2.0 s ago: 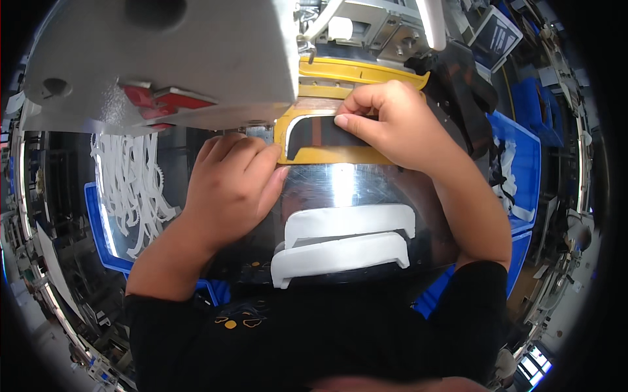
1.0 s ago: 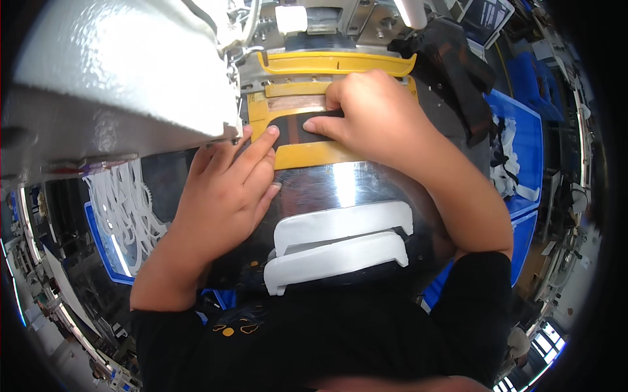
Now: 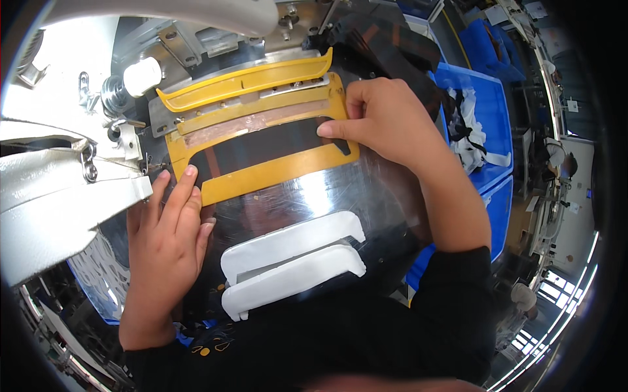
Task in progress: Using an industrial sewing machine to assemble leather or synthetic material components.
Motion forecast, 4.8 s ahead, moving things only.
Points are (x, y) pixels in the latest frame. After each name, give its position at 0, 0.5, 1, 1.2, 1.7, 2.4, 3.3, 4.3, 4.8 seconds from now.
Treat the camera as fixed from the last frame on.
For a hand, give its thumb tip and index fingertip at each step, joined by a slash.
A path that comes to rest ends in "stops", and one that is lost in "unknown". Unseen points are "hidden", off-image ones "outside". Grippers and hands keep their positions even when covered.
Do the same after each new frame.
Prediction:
yellow hinged sewing template: (263, 141) (263, 141) (263, 141) (263, 141) (263, 141) (263, 141) (205, 159) (214, 154) (239, 136)
left hand: (201, 222)/(192, 193) (198, 223)/(188, 192) (209, 227)/(197, 183) (211, 228)/(194, 182) (217, 231)/(193, 186) (218, 231)/(204, 210) (234, 240)/(204, 186) (253, 249)/(226, 185) (266, 261)/(249, 196)
right hand: (323, 132)/(364, 127) (332, 136)/(364, 125) (370, 156)/(355, 152) (373, 155)/(356, 151) (363, 150)/(343, 137) (390, 82)/(388, 63) (304, 191)/(277, 172) (298, 201)/(271, 171) (304, 191)/(275, 158)

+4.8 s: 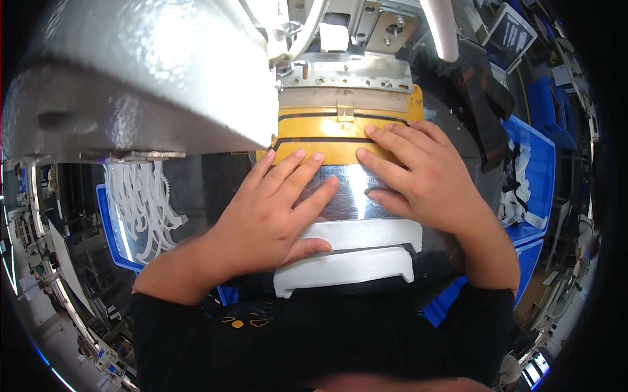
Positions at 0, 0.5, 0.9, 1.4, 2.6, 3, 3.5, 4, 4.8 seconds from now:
yellow hinged sewing template: (343, 125) (343, 99) (343, 99) (340, 104) (277, 150) stops
left hand: (327, 247)/(332, 182) (301, 213)/(290, 152) (292, 199)/(274, 138) (286, 204)/(274, 143) (274, 193)/(265, 141) (269, 193)/(258, 141) (265, 191)/(255, 138) (265, 185)/(246, 131) (264, 192)/(247, 134)
right hand: (380, 194)/(368, 155) (378, 174)/(371, 124) (378, 173)/(371, 125) (377, 176)/(367, 130) (371, 180)/(358, 146) stops

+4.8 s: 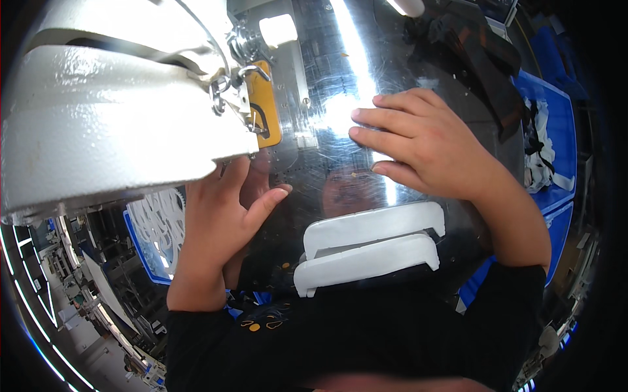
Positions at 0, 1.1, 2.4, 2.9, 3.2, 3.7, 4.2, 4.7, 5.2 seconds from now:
left hand: (277, 193)/(248, 140) (263, 212)/(249, 171) (142, 184)/(185, 163) (119, 179)/(153, 151) (110, 193)/(141, 152) (107, 205)/(141, 160) (260, 205)/(241, 188) (282, 237)/(276, 233) (258, 191)/(251, 189)
right hand: (378, 165)/(360, 132) (383, 163)/(362, 131) (370, 158)/(360, 134) (261, 124)/(248, 114) (256, 131)/(247, 121) (241, 139)/(245, 137) (311, 201)/(318, 199) (408, 211)/(416, 207) (498, 141)/(500, 145)

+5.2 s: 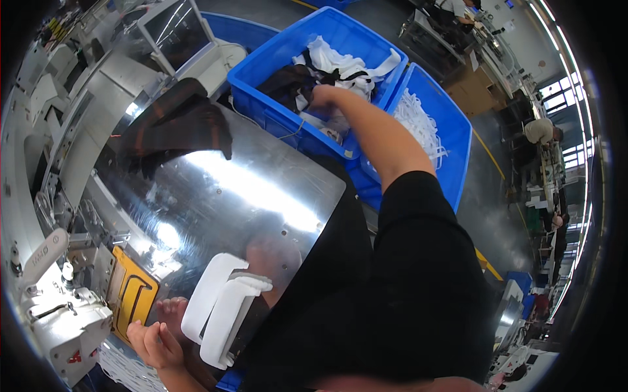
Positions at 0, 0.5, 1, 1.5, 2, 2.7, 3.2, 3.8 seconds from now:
gray thread snips: hidden hidden hidden (202, 216) hidden hidden (181, 306) (175, 278)
left hand: (158, 324)/(153, 325) (147, 316)/(141, 318) (159, 314)/(152, 316) (164, 309)/(157, 314) (168, 314)/(158, 315) (181, 328)/(166, 329) (181, 328)/(166, 330) (143, 312)/(139, 315)
right hand: (309, 111)/(316, 110) (289, 126)/(294, 120) (309, 112)/(310, 109) (184, 249)/(180, 226) (180, 297)/(167, 286) (179, 318)/(172, 312) (173, 323)/(172, 317) (99, 289)/(110, 289)

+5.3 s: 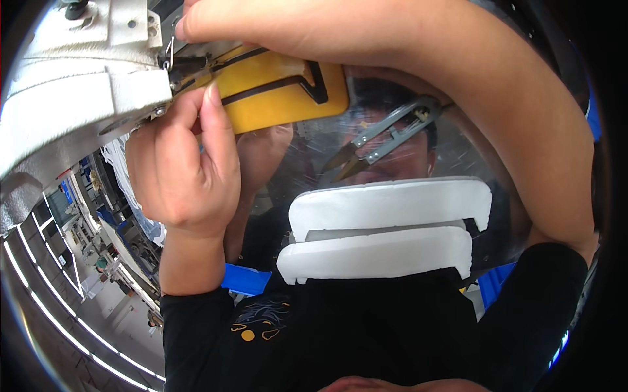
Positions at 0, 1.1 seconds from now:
left hand: (211, 85)/(200, 88) (205, 76)/(198, 74)

